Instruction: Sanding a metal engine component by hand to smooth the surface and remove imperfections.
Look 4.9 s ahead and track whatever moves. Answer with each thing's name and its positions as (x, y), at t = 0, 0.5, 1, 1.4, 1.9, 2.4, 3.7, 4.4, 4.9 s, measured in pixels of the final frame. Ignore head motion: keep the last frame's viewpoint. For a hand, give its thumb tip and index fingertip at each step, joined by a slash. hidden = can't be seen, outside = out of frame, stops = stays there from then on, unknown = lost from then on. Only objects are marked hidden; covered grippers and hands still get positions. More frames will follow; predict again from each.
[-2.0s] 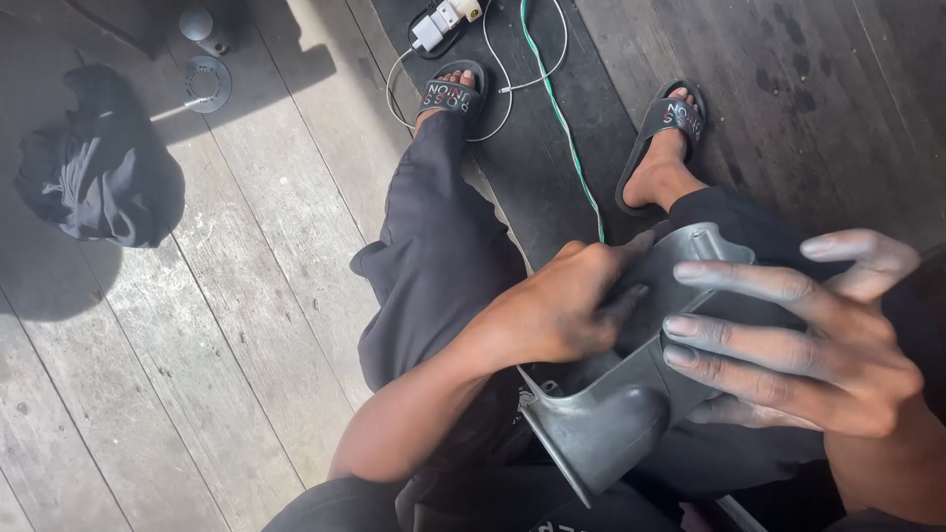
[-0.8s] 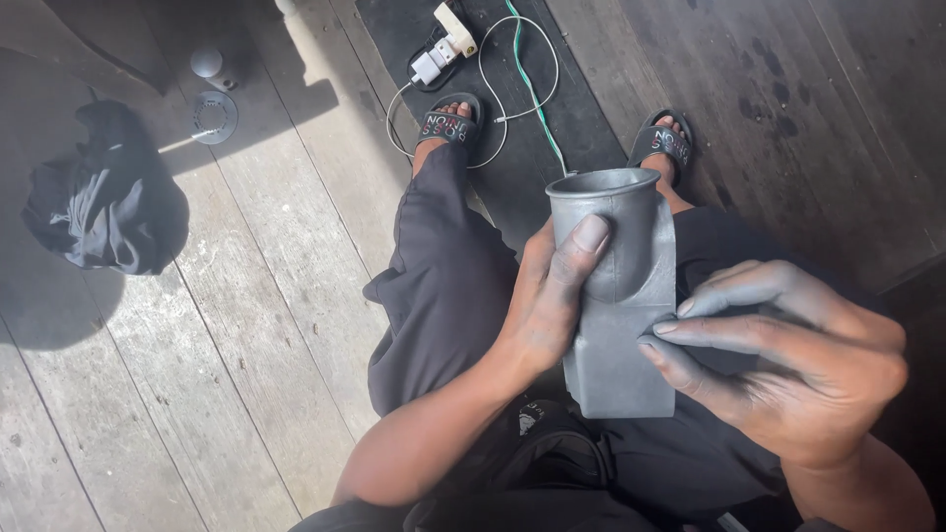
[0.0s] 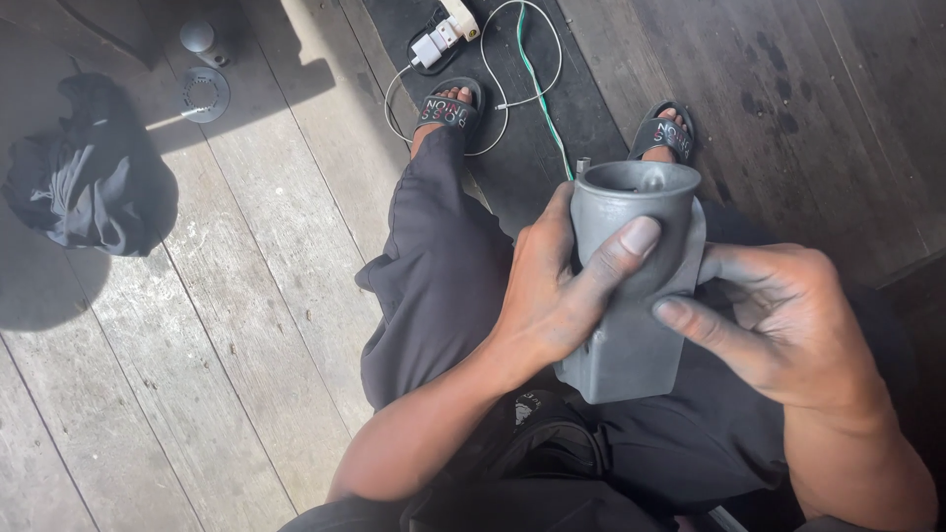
gray metal engine housing: (631, 284) (637, 292) (641, 284) (642, 316) (627, 309) (639, 317) (610, 286) (611, 285) (610, 296)
left hand: (638, 235)/(613, 203) (656, 238)/(617, 230) (659, 244)/(599, 211) (627, 229)/(642, 249) (608, 228)/(624, 220) (629, 252)/(619, 225) (566, 232)/(590, 206) (609, 255)/(579, 227) (624, 280)/(575, 214)
right hand: (671, 323)/(664, 300) (651, 323)/(668, 298) (646, 317)/(668, 286) (688, 329)/(672, 319) (650, 318)/(648, 267) (704, 249)/(693, 312) (637, 277)/(606, 310) (627, 248)/(618, 253) (654, 254)/(642, 248)

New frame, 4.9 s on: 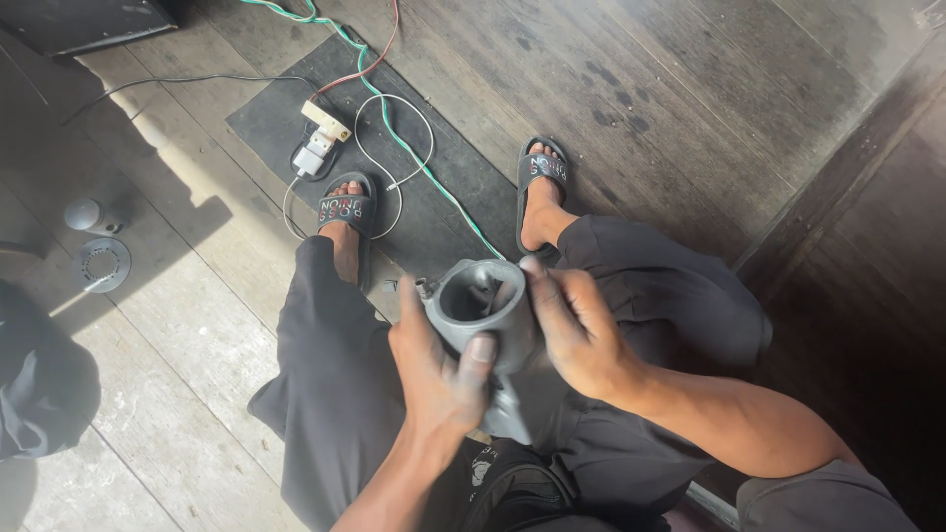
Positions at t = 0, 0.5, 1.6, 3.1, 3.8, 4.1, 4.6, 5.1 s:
gray metal engine housing: (495, 347) (488, 345) (509, 362) (496, 350) (504, 364) (488, 348) (483, 347) (488, 358)
small dark sandpaper piece: hidden hidden hidden hidden (585, 312) (570, 377) hidden hidden
left hand: (492, 333)/(451, 280) (493, 339)/(450, 284) (478, 296)/(475, 298) (476, 310)/(455, 292) (425, 286)/(483, 273) (393, 297)/(446, 262) (452, 348)/(444, 285) (460, 359)/(450, 297)
right hand: (534, 293)/(528, 288) (529, 294)/(510, 308) (521, 389)/(529, 350) (522, 380)/(525, 343) (585, 320)/(587, 290) (575, 381)/(582, 354) (532, 399)/(524, 303) (527, 410)/(526, 297)

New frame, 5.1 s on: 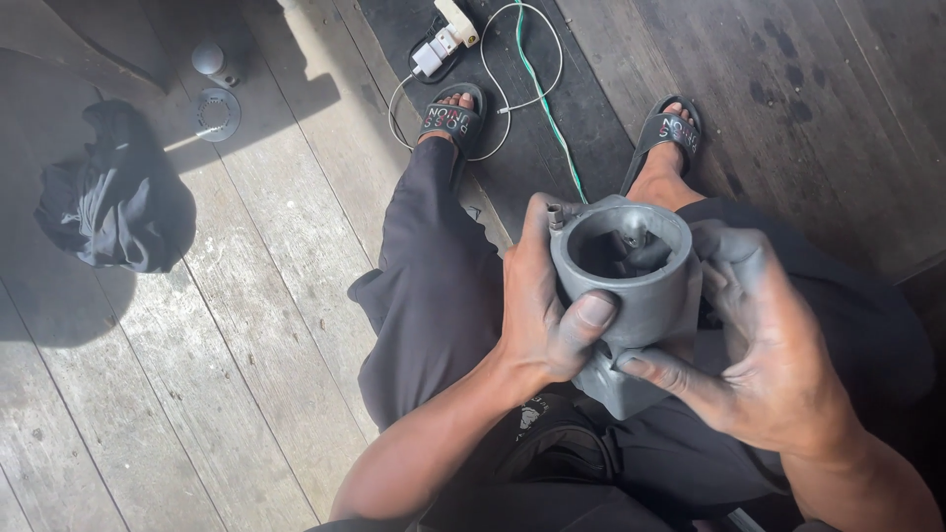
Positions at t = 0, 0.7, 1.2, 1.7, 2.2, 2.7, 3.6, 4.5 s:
gray metal engine housing: (628, 307) (642, 311) (601, 296) (621, 305) (629, 311) (620, 307) (568, 275) (647, 265)
left hand: (613, 300)/(587, 232) (618, 291)/(598, 242) (562, 308)/(559, 224) (614, 338)/(575, 233) (631, 331)/(585, 243) (587, 297)/(574, 242) (478, 209)/(530, 189) (618, 246)/(641, 238)
right hand: (635, 372)/(674, 254) (623, 371)/(704, 271) (661, 333)/(690, 263) (682, 308)/(720, 260) (689, 286)/(717, 257) (667, 285)/(695, 256) (627, 371)/(640, 314) (692, 337)/(747, 309)

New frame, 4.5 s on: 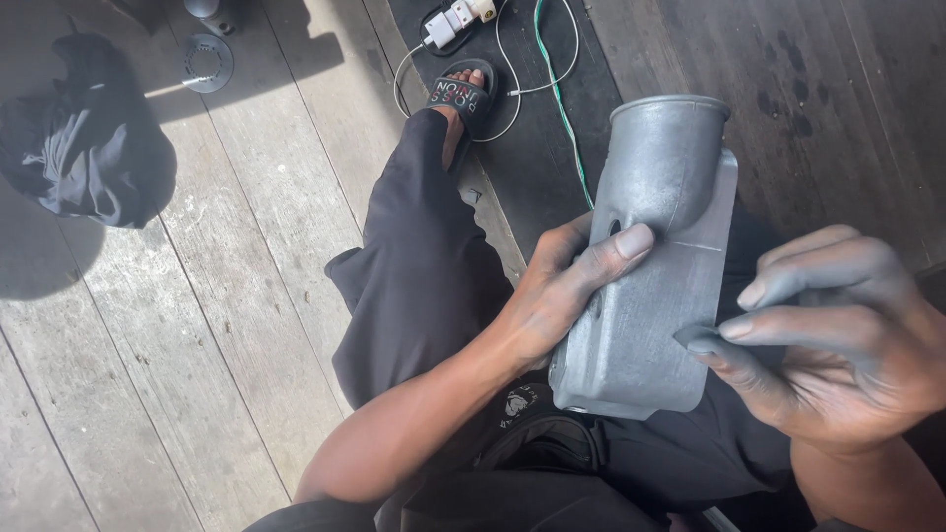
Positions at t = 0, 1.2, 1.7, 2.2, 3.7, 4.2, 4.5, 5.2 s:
gray metal engine housing: (653, 266) (619, 250) (620, 244) (625, 249) (621, 268) (619, 244) (624, 261) (627, 258)
small dark sandpaper piece: (695, 337) (698, 279) (694, 314) (689, 338) (614, 398) (608, 354) (586, 387) (570, 372)
left hand: (630, 241)/(648, 239) (591, 223)/(626, 235) (598, 235)/(622, 224) (601, 234)/(631, 232) (549, 196)/(579, 193) (537, 180)/(588, 194) (539, 179)/(585, 192) (542, 181)/(584, 186)
right hand: (689, 343)/(750, 320) (731, 325)/(703, 314) (762, 358)/(718, 364) (745, 372)/(679, 399) (720, 357)/(627, 435) (670, 383)/(629, 416) (673, 432)/(655, 412) (658, 374)/(599, 393)

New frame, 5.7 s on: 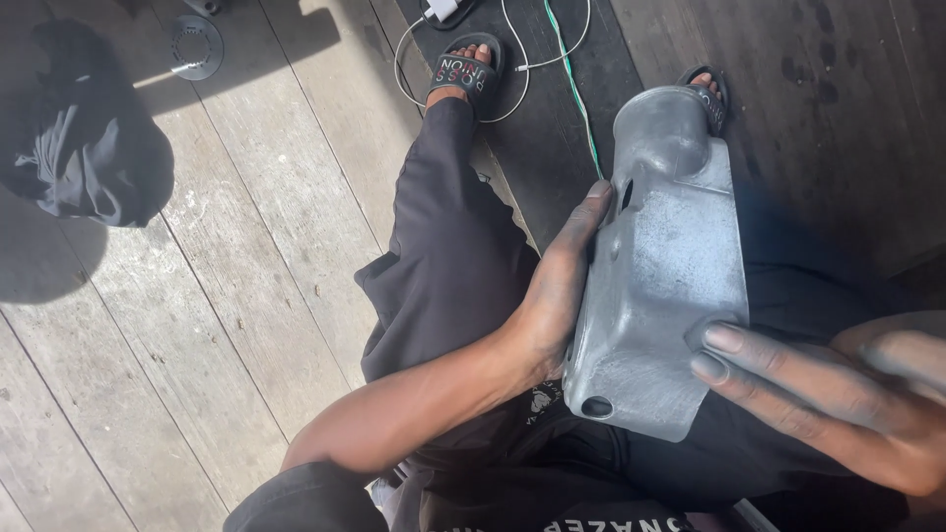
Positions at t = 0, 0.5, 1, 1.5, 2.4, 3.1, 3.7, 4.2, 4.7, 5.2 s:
gray metal engine housing: (661, 266) (676, 276) (683, 285) (681, 276) (685, 284) (701, 295) (681, 288) (683, 305) (687, 307) (693, 304)
small dark sandpaper piece: (707, 334) (641, 344) (686, 359) (665, 354) (705, 350) (642, 377) (653, 394) (717, 338) (691, 339) (632, 402)
left hand: (598, 190)/(623, 193) (616, 200)/(646, 195) (617, 210)/(653, 207) (612, 210)/(657, 207) (644, 231)/(669, 244) (666, 275)/(685, 274) (644, 266)/(668, 281) (636, 298)/(668, 279) (644, 299)/(667, 285) (646, 294)/(669, 268)
right hand: (772, 352)/(698, 375) (696, 353)/(651, 365) (727, 382)/(684, 379) (721, 388)/(684, 388) (760, 378)/(717, 371) (682, 340)/(655, 373) (686, 384)/(667, 406) (758, 352)/(706, 378) (759, 326)/(671, 381) (682, 379)/(646, 406)

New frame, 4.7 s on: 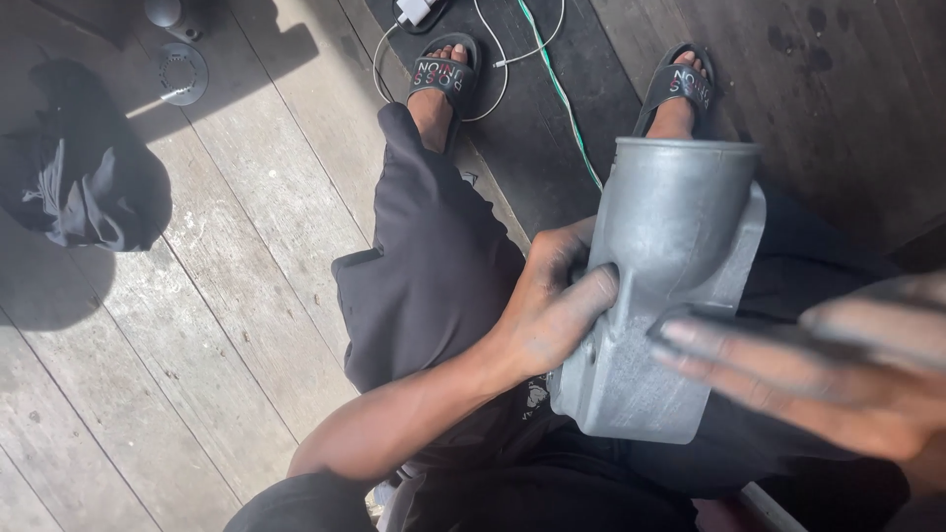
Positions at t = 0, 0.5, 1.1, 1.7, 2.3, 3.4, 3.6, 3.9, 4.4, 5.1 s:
gray metal engine housing: (661, 293) (668, 289) (665, 325) (674, 333) (657, 321) (661, 326) (657, 317) (651, 320) (647, 326) (661, 333)
small dark sandpaper piece: (670, 325) (616, 393) (753, 285) (761, 300) (707, 322) (724, 330) (702, 333) (669, 342) (727, 301) (760, 285)
left hand: (615, 289)/(641, 271) (618, 283)/(643, 254) (625, 303)/(646, 310) (626, 326)/(665, 294) (617, 312)/(647, 290) (620, 319)/(652, 287) (618, 316)/(648, 279) (611, 312)/(642, 290) (617, 312)/(650, 299) (625, 321)/(658, 306)
right hand: (738, 307)/(651, 369) (666, 366)/(629, 396) (770, 269)/(749, 305) (775, 300)/(766, 317) (726, 326)/(718, 336) (740, 307)/(721, 334) (716, 321)/(703, 344) (692, 318)/(684, 342) (726, 308)/(733, 322) (754, 299)/(781, 306)

